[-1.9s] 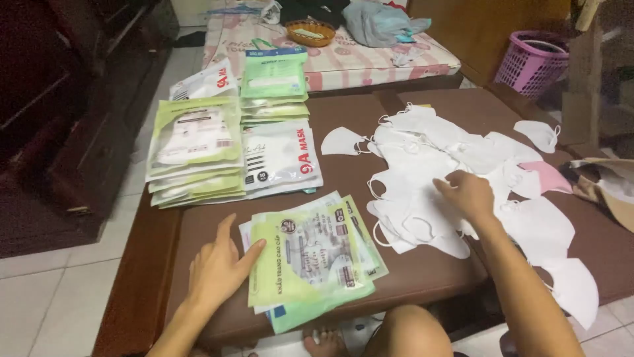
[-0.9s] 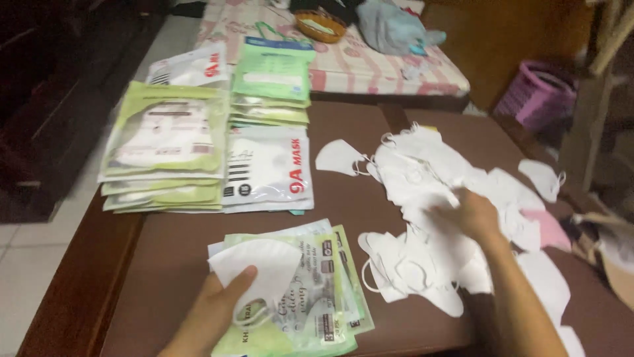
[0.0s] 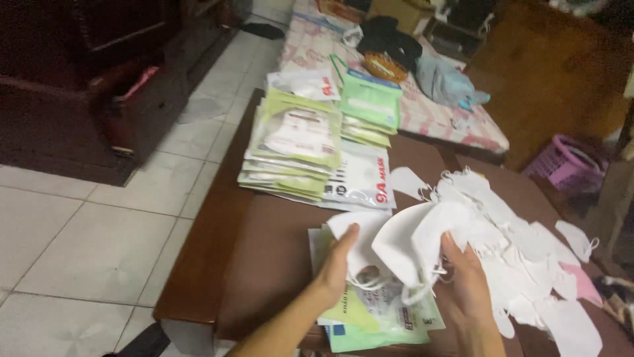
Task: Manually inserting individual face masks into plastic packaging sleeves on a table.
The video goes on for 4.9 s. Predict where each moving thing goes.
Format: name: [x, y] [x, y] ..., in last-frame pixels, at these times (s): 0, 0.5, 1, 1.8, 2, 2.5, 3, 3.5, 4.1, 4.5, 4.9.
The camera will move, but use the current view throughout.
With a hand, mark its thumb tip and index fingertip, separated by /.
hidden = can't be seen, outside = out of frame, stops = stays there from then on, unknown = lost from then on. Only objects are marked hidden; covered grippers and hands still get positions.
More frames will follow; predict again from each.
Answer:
stack of white face masks: [359, 241] [366, 234] [390, 249] [368, 240] [375, 248] [347, 242] [351, 245] [367, 255] [368, 257] [355, 253] [348, 249]
small bunch of white face masks: [421, 241] [447, 221] [401, 246] hidden hidden hidden hidden hidden hidden hidden hidden
white face mask: hidden hidden hidden hidden hidden [465, 255] [510, 253] [371, 261] hidden hidden hidden
left hand: [356, 226]/[356, 228] [353, 225]/[350, 217] [394, 240]/[379, 226] [343, 215]/[362, 211] [352, 236]/[364, 235] [348, 219]/[336, 222] [344, 228]/[336, 225] [342, 221]/[351, 230] [379, 249]/[361, 236] [364, 246]/[348, 233] [348, 238]/[342, 224]
right hand: [443, 237]/[437, 229] [457, 230]/[450, 242] [403, 265]/[404, 246] [396, 288]/[401, 247] [337, 290]/[352, 245] [461, 262]/[476, 267] [496, 251]/[502, 263] [378, 278]/[378, 267] [387, 255]/[380, 251] [441, 268]/[440, 254] [512, 290]/[513, 293]

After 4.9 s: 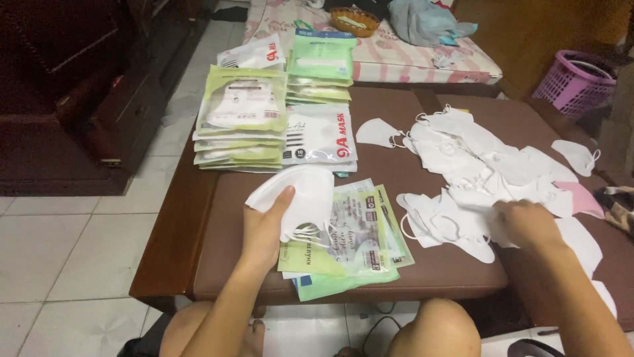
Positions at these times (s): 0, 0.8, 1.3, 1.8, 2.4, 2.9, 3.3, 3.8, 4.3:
stack of white face masks: [297, 200] [314, 217] [318, 207] [306, 206] [315, 226] [321, 236] [304, 216] [313, 221] [305, 230]
white face mask: [477, 206] [316, 212] hidden hidden hidden hidden hidden hidden hidden
white face mask: hidden hidden hidden [478, 214] [320, 222] hidden hidden hidden hidden
left hand: [291, 190]/[290, 179] [341, 206]/[327, 200] [330, 196]/[310, 193] [292, 196]/[292, 189] [313, 219]/[321, 197] [330, 226]/[332, 223] [309, 204]/[300, 200] [304, 213]/[313, 208] [296, 223]/[304, 220]
right hand: [496, 215]/[500, 218] [325, 198]/[333, 188] [363, 178]/[364, 178] [468, 207]/[483, 202] [306, 209]/[323, 188] [309, 214]/[329, 208] [397, 169]/[403, 156] [445, 152]/[453, 155] [407, 153]/[420, 155]

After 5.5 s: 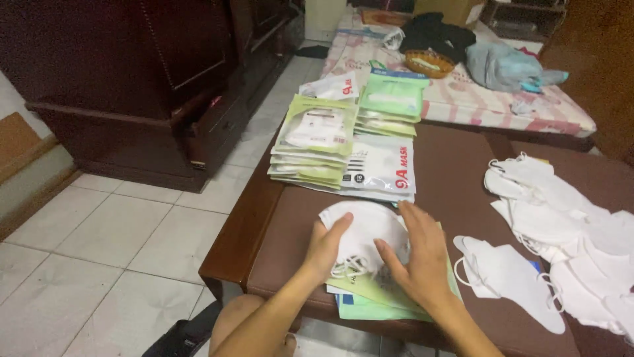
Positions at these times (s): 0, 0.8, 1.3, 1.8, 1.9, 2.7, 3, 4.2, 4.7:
stack of white face masks: [365, 233] [366, 241] [367, 257] [360, 237] [354, 234] [337, 227] [338, 231] [347, 232] [358, 262]
white face mask: hidden hidden hidden hidden hidden hidden [614, 303] [403, 302] [365, 261]
left hand: [349, 216]/[353, 215] [355, 229]/[351, 197] [367, 235]/[370, 223] [360, 236]/[357, 222] [354, 232]/[349, 217] [341, 226]/[333, 212] [341, 228]/[333, 214] [344, 229]/[343, 221] [346, 238]/[358, 245]
right hand: [379, 242]/[400, 205] [371, 244]/[368, 228] [364, 250]/[363, 232] [371, 248]/[363, 238] [391, 254]/[397, 233] [616, 304]/[626, 298] [607, 300]/[612, 301] [439, 312]/[420, 294] [369, 251]/[377, 245]

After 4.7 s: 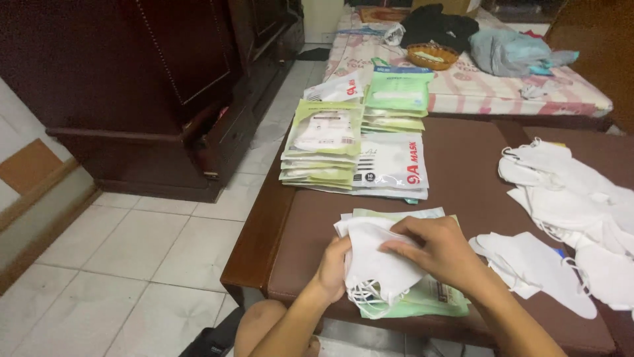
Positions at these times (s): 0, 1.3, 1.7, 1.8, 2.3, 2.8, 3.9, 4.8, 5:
stack of white face masks: [374, 260] [375, 245] [373, 247] [371, 246] [366, 244] [369, 245] [385, 271] [370, 247] [373, 247]
white face mask: hidden hidden [585, 220] [574, 207] [618, 204] [582, 242] [389, 273] hidden hidden
white face mask: hidden hidden hidden hidden hidden hidden hidden [592, 222] [612, 215]
left hand: [361, 236]/[374, 243] [378, 238]/[372, 225] [375, 238]/[374, 229] [373, 237]/[374, 227] [366, 235]/[365, 223] [367, 238]/[366, 232] [355, 234]/[382, 244] [364, 234]/[367, 231] [366, 235]/[371, 232]
right hand: [385, 247]/[392, 241] [578, 215]/[607, 183] [585, 217]/[577, 207] [604, 201]/[602, 192] outside [598, 250]/[626, 233] [388, 251]/[405, 246] [591, 234]/[593, 239] [622, 230]/outside

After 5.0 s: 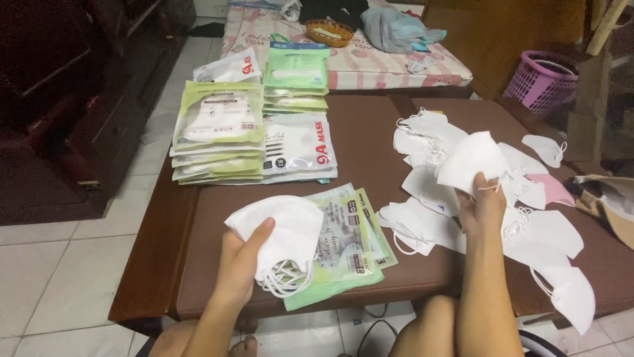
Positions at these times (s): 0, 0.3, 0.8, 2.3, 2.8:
stack of white face masks: [280, 233] [287, 235] [281, 235] [293, 244] [273, 237]
white face mask: [472, 163] [398, 173] [332, 195] [338, 230] [331, 210]
left hand: [270, 222]/[277, 217] [276, 223]/[279, 219] [277, 222]/[282, 217] [293, 230]/[296, 224] [276, 222]/[277, 218]
right hand: [479, 174]/[487, 164] [401, 201]/[401, 215] [347, 209]/[348, 203] [343, 218]/[362, 222] [322, 257]/[332, 235]

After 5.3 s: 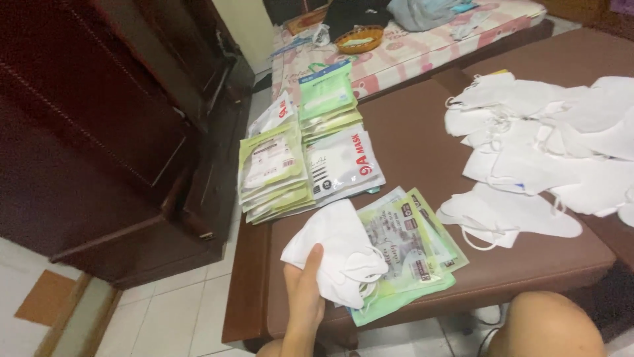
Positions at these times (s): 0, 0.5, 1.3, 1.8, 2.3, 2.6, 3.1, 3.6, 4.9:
stack of white face masks: [332, 248] [333, 248] [328, 244] [323, 244] [296, 240] [281, 236] [330, 250] [340, 256] [346, 273]
white face mask: [342, 260] [342, 260] [339, 256] [338, 255] [335, 271] [397, 230] [334, 233] [343, 253] [348, 271]
left hand: [319, 246]/[315, 233] [319, 243]/[317, 230] [314, 241]/[315, 229] [303, 240]/[302, 228] [283, 241]/[284, 231] [266, 244]/[264, 234] [318, 248]/[315, 242] [325, 244]/[329, 233] [341, 258]/[341, 241]

